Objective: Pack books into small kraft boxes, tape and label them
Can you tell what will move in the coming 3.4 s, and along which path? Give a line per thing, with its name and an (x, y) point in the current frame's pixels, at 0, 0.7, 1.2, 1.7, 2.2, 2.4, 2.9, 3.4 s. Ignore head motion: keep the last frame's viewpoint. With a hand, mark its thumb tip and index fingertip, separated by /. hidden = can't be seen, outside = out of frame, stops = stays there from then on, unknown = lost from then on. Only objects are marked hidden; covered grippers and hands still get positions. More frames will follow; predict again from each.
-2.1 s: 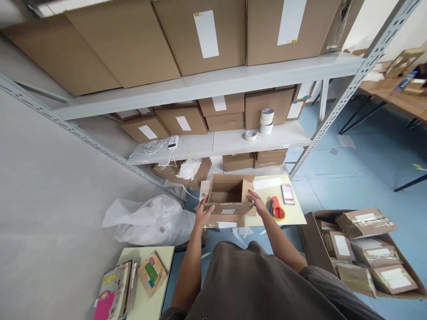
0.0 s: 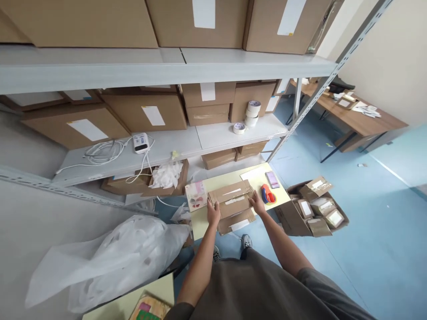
small kraft cardboard box: (232, 200) (235, 201) (240, 199) (248, 198) (251, 202) stops
orange and blue tape dispenser: (268, 194) (262, 193) (262, 196) (261, 190) (242, 195) (243, 197) (244, 196) (247, 195)
left hand: (216, 203)/(208, 198) (217, 200)/(210, 198) (221, 199)/(215, 197) (228, 196)/(222, 193) (234, 196)/(222, 194) (229, 193)/(224, 192) (239, 183)/(237, 183) (225, 190)/(224, 189)
right hand: (249, 199)/(253, 191) (266, 192)/(267, 184) (265, 199)/(265, 197) (271, 198)/(270, 188) (252, 203)/(249, 195) (252, 203)/(249, 196) (253, 203)/(250, 195) (253, 195)/(255, 196)

